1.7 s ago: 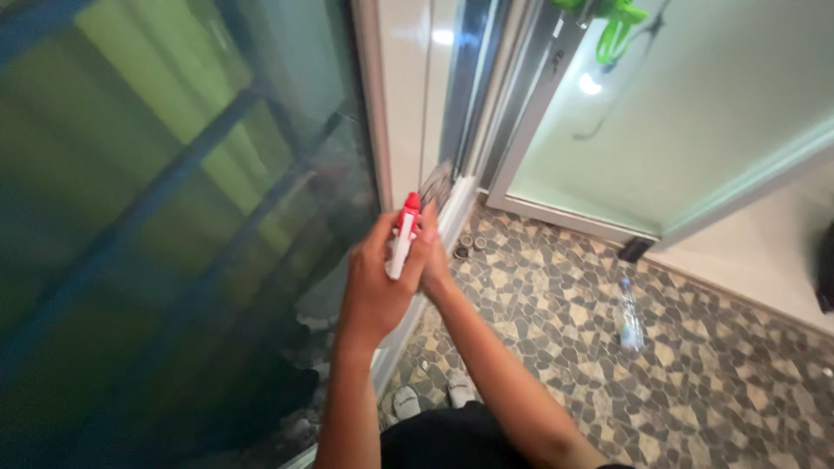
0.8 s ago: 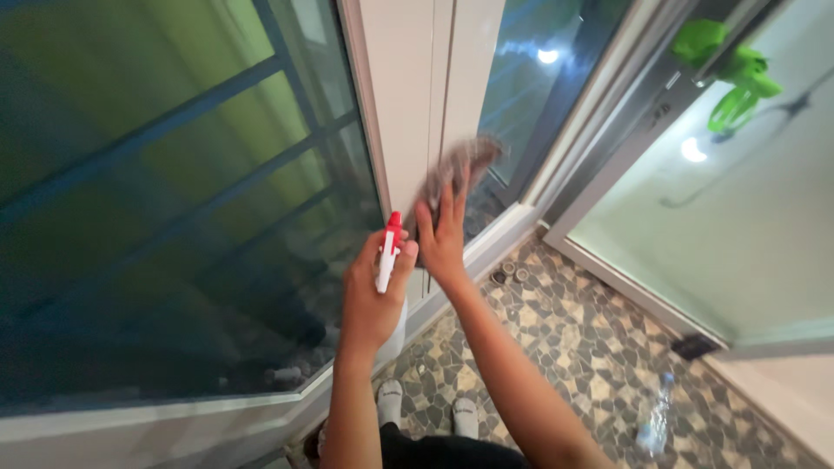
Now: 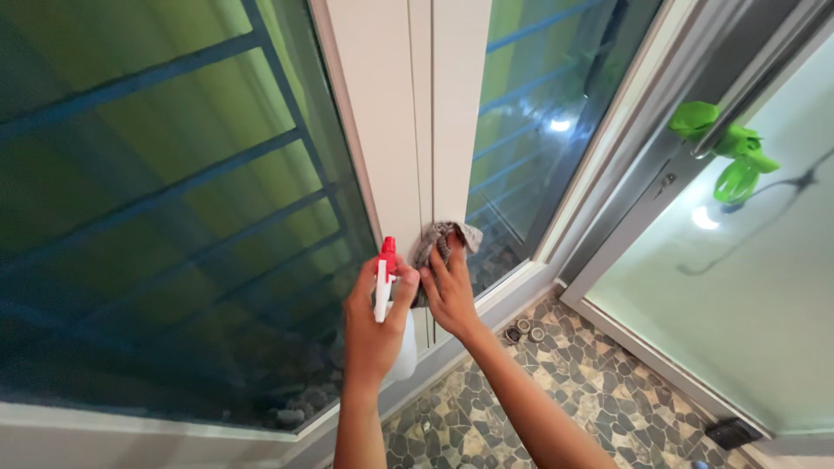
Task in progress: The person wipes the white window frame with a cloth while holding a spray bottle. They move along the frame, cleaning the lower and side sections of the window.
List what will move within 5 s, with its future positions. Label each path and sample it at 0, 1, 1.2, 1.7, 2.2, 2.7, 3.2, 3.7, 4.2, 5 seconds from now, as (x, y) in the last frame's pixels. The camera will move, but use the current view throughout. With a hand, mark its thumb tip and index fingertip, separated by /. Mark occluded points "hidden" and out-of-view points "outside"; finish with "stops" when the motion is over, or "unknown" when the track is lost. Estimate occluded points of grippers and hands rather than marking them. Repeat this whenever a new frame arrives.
white spray bottle with red nozzle: (384, 289) (372, 294) (334, 306) (284, 314) (260, 296) (273, 346) (282, 382) (323, 401) (356, 449) outside
gray checkered cloth: (443, 250) (433, 124) (383, 235) (359, 63) (379, 85) (381, 191) (385, 240) (406, 194) (451, 287) (432, 360)
left hand: (410, 275)/(402, 263) (396, 274)/(388, 264) (360, 280)/(344, 262) (312, 281)/(298, 263) (291, 264)/(279, 252) (302, 316)/(289, 296) (311, 353)/(302, 333) (349, 376)/(341, 353) (376, 426)/(364, 405) outside/(360, 467)
right hand: (424, 266)/(432, 238) (394, 182)/(396, 140) (358, 264)/(350, 246) (331, 126)/(312, 86) (343, 137)/(349, 68) (365, 222)/(351, 197) (362, 259)/(354, 240) (387, 200)/(397, 157) (424, 308)/(425, 293) (422, 371)/(432, 357)

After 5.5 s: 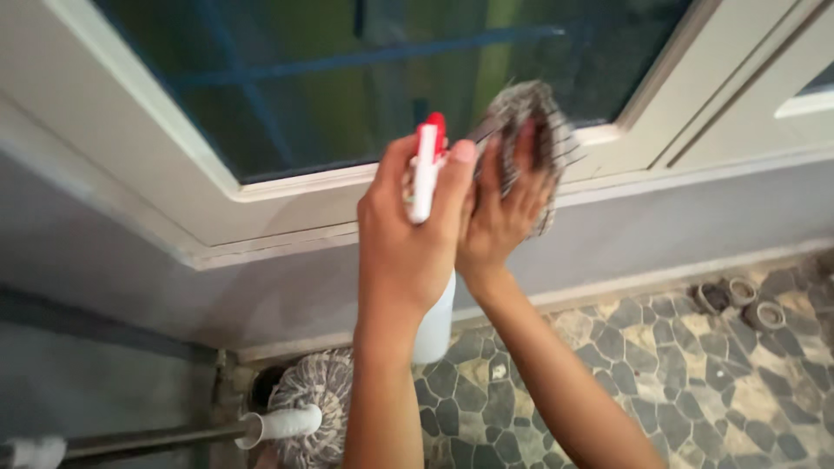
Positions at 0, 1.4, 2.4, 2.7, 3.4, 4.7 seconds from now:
white spray bottle with red nozzle: (425, 182) (405, 248) (399, 259) (403, 252) (393, 254) (375, 242)
gray checkered cloth: (524, 143) (649, 192) (552, 228) (543, 229) (575, 204) (583, 193)
left hand: (456, 164)/(439, 151) (447, 242)/(425, 230) (440, 257)/(414, 243) (442, 253)/(414, 241) (430, 248)/(405, 226) (415, 228)/(392, 222)
right hand: (475, 181)/(501, 137) (645, 187)/(692, 179) (546, 226)/(559, 207) (540, 228)/(554, 210) (560, 201)/(590, 183) (565, 206)/(589, 176)

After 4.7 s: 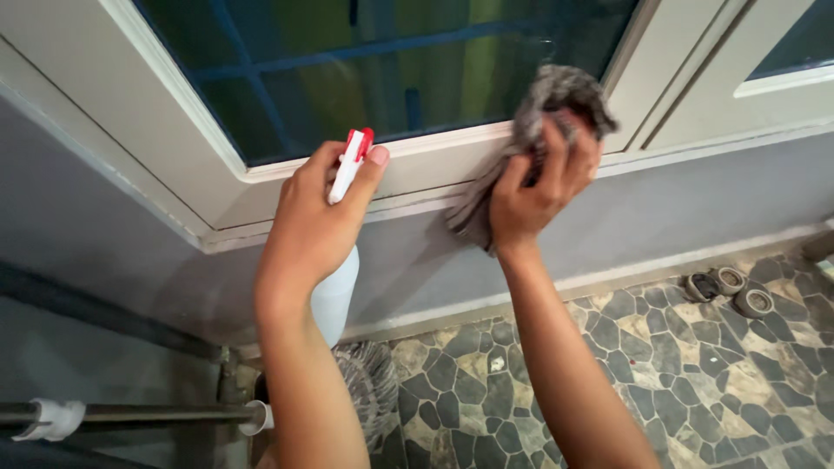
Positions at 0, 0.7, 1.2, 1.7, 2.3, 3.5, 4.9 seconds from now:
white spray bottle with red nozzle: (347, 173) (332, 156) (308, 160) (332, 156) (408, 171) (483, 168) (474, 170)
gray checkered cloth: (541, 137) (548, 120) (461, 128) (560, 139) (545, 143) (590, 145) (584, 121)
left hand: (379, 149)/(363, 163) (367, 134)/(351, 143) (345, 136)/(335, 157) (367, 134)/(351, 152) (449, 155)/(421, 161) (527, 153)/(502, 145) (517, 155)/(488, 154)
right hand: (527, 153)/(544, 119) (520, 137)/(534, 105) (443, 165)/(447, 128) (534, 145)/(584, 125) (532, 148)/(570, 133) (583, 137)/(620, 133) (534, 122)/(593, 106)

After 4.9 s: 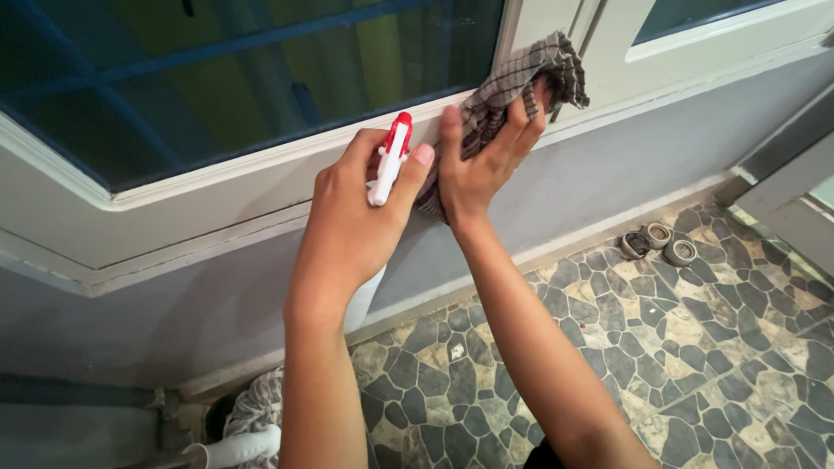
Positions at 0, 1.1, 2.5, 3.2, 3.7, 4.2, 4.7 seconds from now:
white spray bottle with red nozzle: (388, 169) (381, 168) (378, 172) (365, 172) (339, 171) (336, 169) (393, 178)
gray checkered cloth: (506, 104) (466, 128) (479, 135) (426, 139) (470, 129) (443, 142) (516, 146)
left hand: (427, 149)/(404, 150) (419, 149)/(396, 154) (412, 154)/(388, 155) (398, 156)/(380, 142) (370, 153)/(355, 162) (367, 152)/(352, 159) (425, 166)/(406, 169)
right hand: (456, 110)/(512, 87) (449, 142)/(458, 115) (479, 139)/(474, 104) (401, 146)/(398, 118) (466, 130)/(457, 100) (429, 146)/(429, 114) (521, 137)/(546, 111)

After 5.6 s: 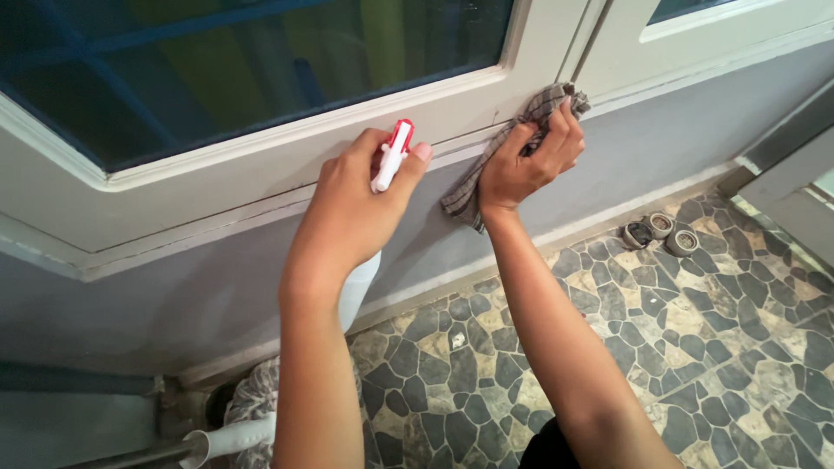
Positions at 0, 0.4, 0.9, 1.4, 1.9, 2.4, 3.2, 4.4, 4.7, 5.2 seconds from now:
white spray bottle with red nozzle: (391, 163) (409, 163) (408, 165) (405, 163) (408, 166) (412, 168) (416, 164) (380, 168) (379, 172) (342, 170)
gray checkered cloth: (524, 138) (523, 138) (527, 135) (524, 133) (522, 134) (521, 136) (494, 138) (502, 158) (426, 175) (411, 185)
left hand: (425, 146)/(401, 151) (446, 147)/(422, 156) (445, 149)/(421, 154) (443, 147)/(419, 155) (446, 151)/(422, 159) (448, 154)/(424, 162) (455, 150)/(429, 154) (410, 162)/(381, 175) (408, 165)/(382, 167) (373, 161)/(351, 174)
right hand: (531, 125)/(549, 106) (532, 125)/(551, 103) (535, 123)/(548, 96) (531, 120)/(553, 92) (528, 122)/(549, 93) (528, 122)/(556, 94) (482, 129)/(520, 102) (524, 136)/(523, 127) (435, 161)/(440, 150) (381, 172)/(399, 162)

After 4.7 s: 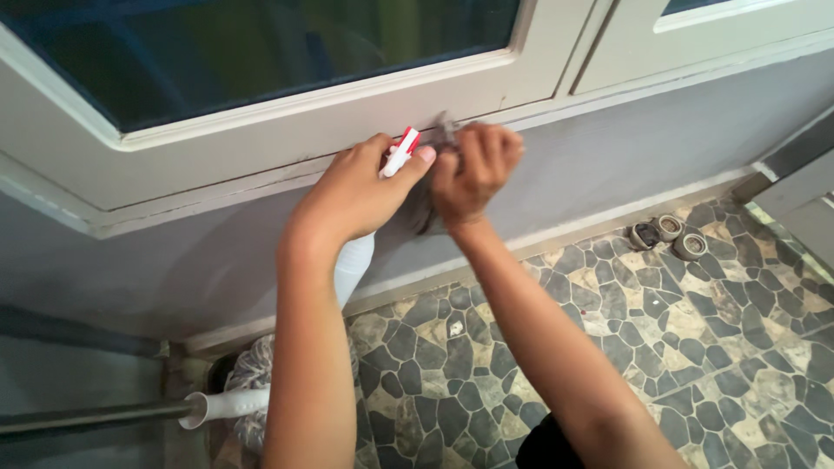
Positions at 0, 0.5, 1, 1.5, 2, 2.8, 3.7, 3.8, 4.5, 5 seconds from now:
white spray bottle with red nozzle: (397, 156) (361, 152) (365, 159) (369, 156) (372, 159) (364, 160) (331, 117) (333, 117) (375, 133) (393, 144)
gray checkered cloth: (443, 163) (428, 171) (501, 137) (504, 144) (481, 115) (444, 133) (447, 158) (437, 171) (529, 143) (517, 145)
left hand: (427, 150)/(400, 151) (393, 144)/(369, 157) (400, 152)/(369, 174) (404, 148)/(372, 171) (404, 150)/(376, 173) (396, 150)/(369, 171) (368, 95)/(348, 106) (369, 95)/(350, 104) (411, 120)/(388, 127) (430, 132)/(406, 131)
right hand: (453, 148)/(458, 138) (398, 157)/(417, 147) (504, 110)/(530, 94) (548, 88)/(560, 95) (468, 84)/(479, 85) (410, 113)/(432, 103) (409, 132)/(422, 111) (391, 148)/(393, 130) (552, 103)/(559, 99) (547, 95)/(556, 90)

